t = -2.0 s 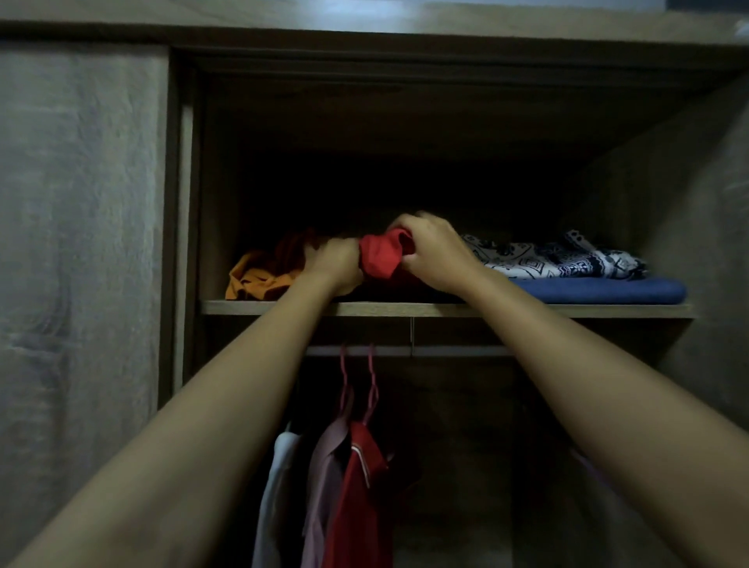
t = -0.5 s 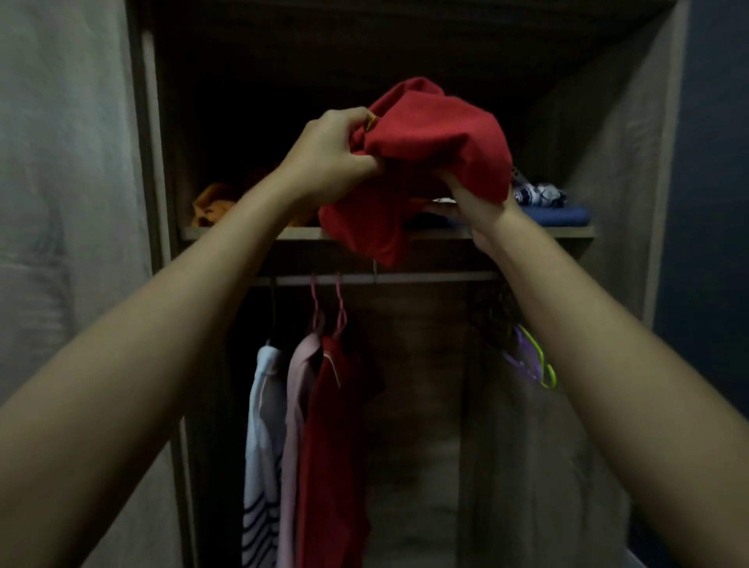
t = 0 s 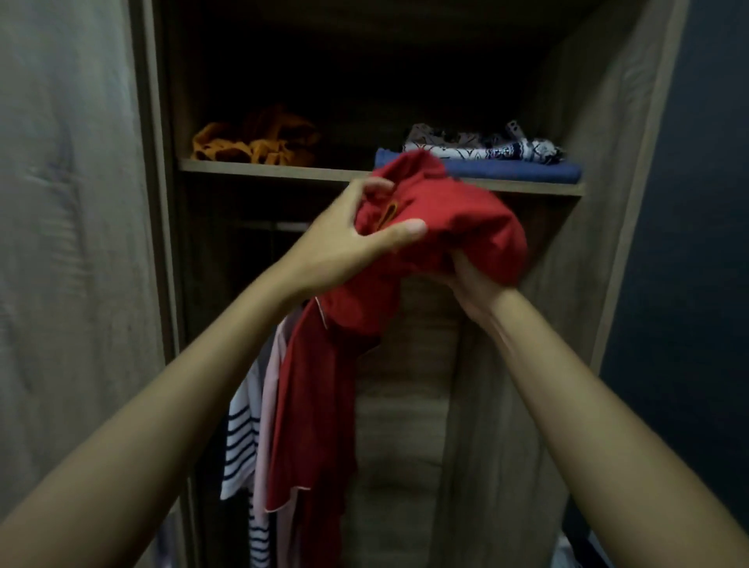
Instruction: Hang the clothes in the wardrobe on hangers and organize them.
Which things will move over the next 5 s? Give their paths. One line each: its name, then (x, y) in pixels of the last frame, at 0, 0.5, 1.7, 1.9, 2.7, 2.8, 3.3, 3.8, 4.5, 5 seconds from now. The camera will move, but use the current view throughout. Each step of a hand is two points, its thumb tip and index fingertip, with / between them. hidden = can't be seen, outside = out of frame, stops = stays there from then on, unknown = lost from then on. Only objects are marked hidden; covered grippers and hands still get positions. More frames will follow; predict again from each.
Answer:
red polo shirt with yellow trim: (421, 234) (387, 355) (399, 402) (398, 432) (393, 409) (393, 396) (416, 400) (396, 426) (391, 452) (390, 429)
left hand: (418, 226)/(395, 187) (379, 342)/(362, 317) (402, 390)/(370, 311) (399, 369)/(386, 323) (390, 345)/(378, 324) (389, 358)/(375, 334) (361, 372)/(373, 418) (381, 379)/(393, 360) (383, 347)/(379, 342) (367, 341)/(364, 345)
right hand: (436, 242)/(435, 234) (404, 341)/(396, 338) (419, 361)/(412, 344) (413, 348)/(411, 334) (400, 377)/(401, 367) (411, 368)/(406, 364) (437, 376)/(428, 367) (419, 416)/(410, 461) (407, 383)/(404, 373) (447, 355)/(447, 364)

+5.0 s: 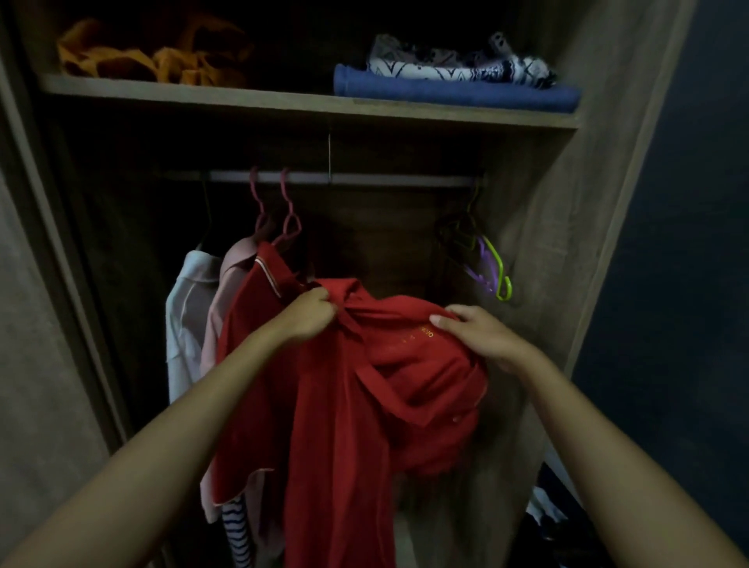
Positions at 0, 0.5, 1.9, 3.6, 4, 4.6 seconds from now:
red polo shirt with yellow trim: (372, 404) (387, 402) (368, 355) (337, 406) (347, 402) (388, 417)
purple plastic hanger: (485, 265) (485, 265) (469, 227) hidden (413, 344) (395, 343)
left hand: (339, 310)/(336, 315) (346, 303)/(336, 294) (370, 259)/(367, 280) (329, 287)/(319, 299) (352, 277)/(344, 294) (384, 359)/(376, 349)
right hand: (430, 318)/(429, 327) (434, 304)/(437, 311) (480, 239)/(471, 234) unknown

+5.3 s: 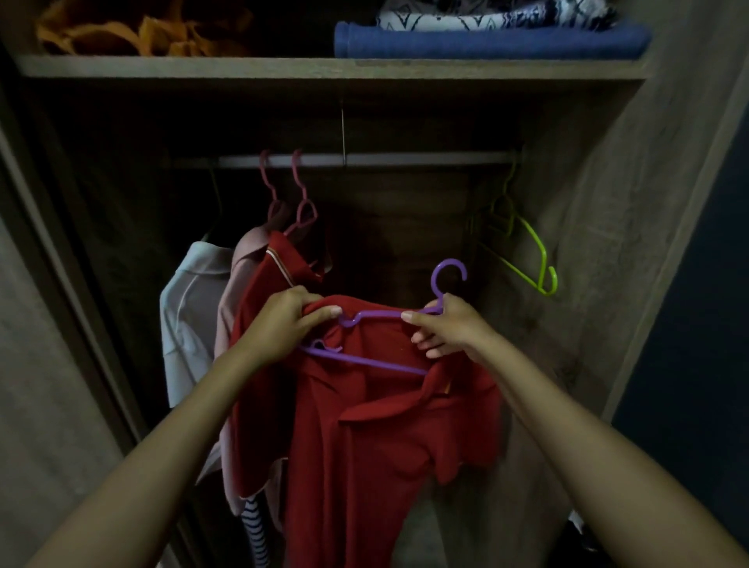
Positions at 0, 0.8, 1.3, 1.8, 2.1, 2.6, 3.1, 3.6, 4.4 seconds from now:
red polo shirt with yellow trim: (374, 433) (384, 441) (376, 419) (387, 402) (377, 357) (366, 326) (361, 313) (358, 325) (332, 311)
purple plastic hanger: (410, 330) (400, 323) (384, 300) (391, 287) (376, 262) (370, 214) (361, 197) (359, 193) (350, 169)
left hand: (345, 311)/(325, 324) (367, 344)/(359, 340) (341, 315)/(330, 309) (359, 303)/(348, 285) (334, 271)/(325, 277) (341, 217)/(328, 226) (337, 200)/(328, 205) (327, 240)/(323, 213) (257, 103)/(251, 53)
right hand: (399, 315)/(411, 322) (373, 323)/(401, 317) (448, 301)/(443, 282) (442, 286)/(438, 277) (428, 264)/(429, 253) (423, 224)/(422, 204) (408, 215)/(408, 207) (390, 236)/(397, 216) (335, 187)/(338, 157)

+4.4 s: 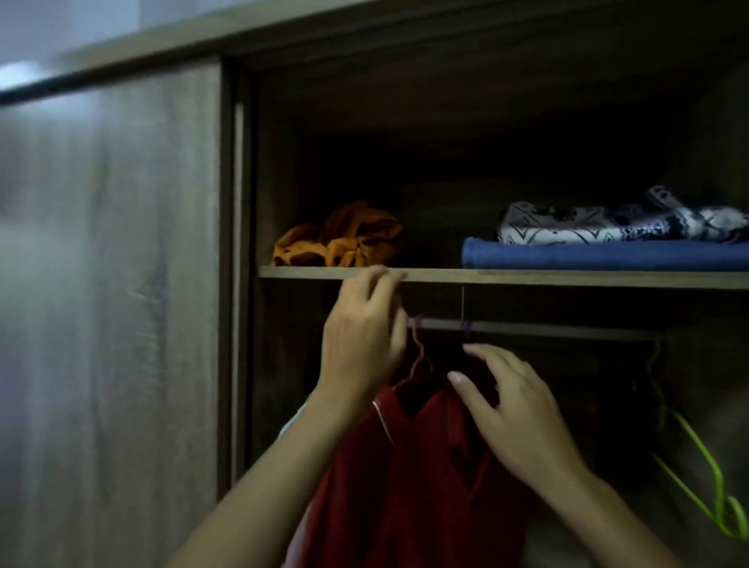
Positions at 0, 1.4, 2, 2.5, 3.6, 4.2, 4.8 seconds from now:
orange T-shirt: (339, 240) (353, 197) (372, 343) outside outside outside outside
left hand: (397, 303)/(399, 270) (332, 208)/(339, 174) (358, 401)/(362, 323) (438, 563)/(433, 504) outside/(481, 515) outside outside/(505, 557)
right hand: (453, 373)/(458, 341) (369, 218)/(365, 205) (385, 389)/(398, 374) outside/(510, 564) outside outside outside

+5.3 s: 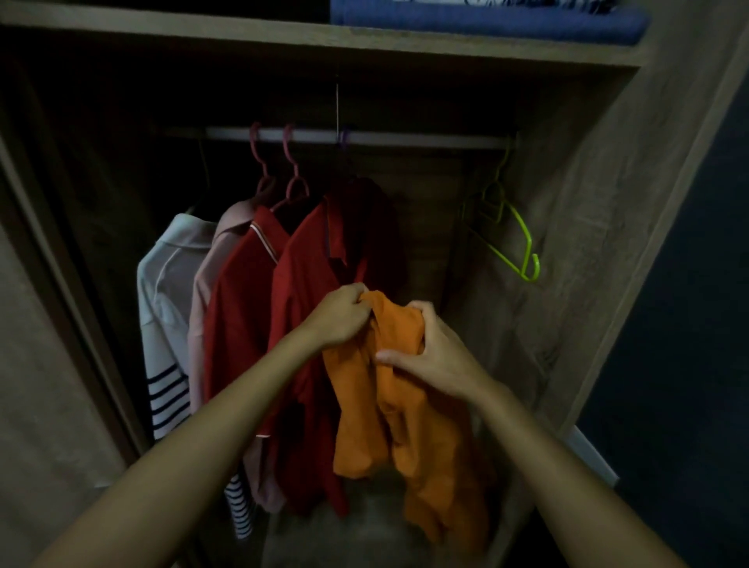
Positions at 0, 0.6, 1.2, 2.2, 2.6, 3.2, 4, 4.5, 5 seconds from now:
orange T-shirt: (398, 410) (357, 416) (362, 410) (370, 400) (361, 384) (368, 373) (359, 416) (349, 456) (320, 484)
lime green plastic hanger: (506, 230) (506, 230) (506, 230) (506, 230) (500, 211) (472, 213) (423, 273) (398, 333) (399, 311)
left hand: (369, 298)/(375, 310) (380, 290)/(381, 309) (316, 286)/(326, 289) (356, 297)/(373, 319) (362, 298)/(371, 315) (357, 288)/(363, 299) (338, 303)/(347, 313) (329, 344)/(338, 355) (316, 346)/(322, 356)
right hand: (381, 351)/(403, 306) (374, 353)/(399, 337) (466, 325)/(449, 320) (478, 263)/(473, 263) (519, 201)/(529, 192) (475, 201)/(474, 204) (430, 239)/(426, 247) (408, 296)/(404, 314) (420, 287)/(411, 289)

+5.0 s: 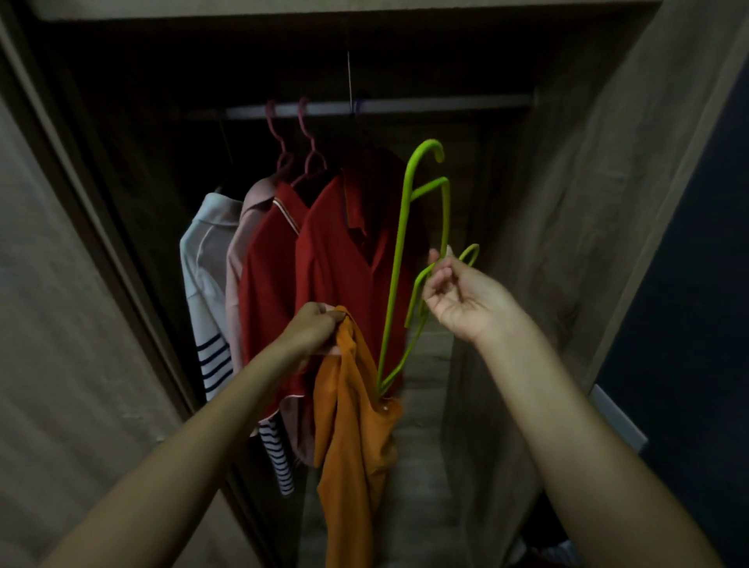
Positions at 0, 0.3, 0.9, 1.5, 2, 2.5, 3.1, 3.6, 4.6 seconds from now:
orange T-shirt: (353, 433) (358, 435) (384, 424) (383, 420) (391, 416) (382, 399) (389, 292) (384, 262) (390, 290)
lime green plastic hanger: (419, 275) (405, 276) (418, 319) (410, 304) (407, 300) (390, 284) (398, 184) (402, 163) (402, 163)
left hand: (342, 311)/(348, 320) (341, 313)/(349, 326) (311, 318)/(318, 328) (347, 320)/(349, 325) (348, 318)/(346, 322) (320, 301)/(326, 302) (348, 187)/(343, 202) (382, 156)/(369, 162) (368, 216)/(378, 177)
right hand: (439, 249)/(430, 251) (427, 252)/(416, 252) (427, 305)/(415, 320) (382, 301)/(373, 322) (404, 294)/(397, 303) (443, 300)/(433, 286) (450, 195)/(452, 184) (430, 175)/(426, 169) (397, 186)/(394, 180)

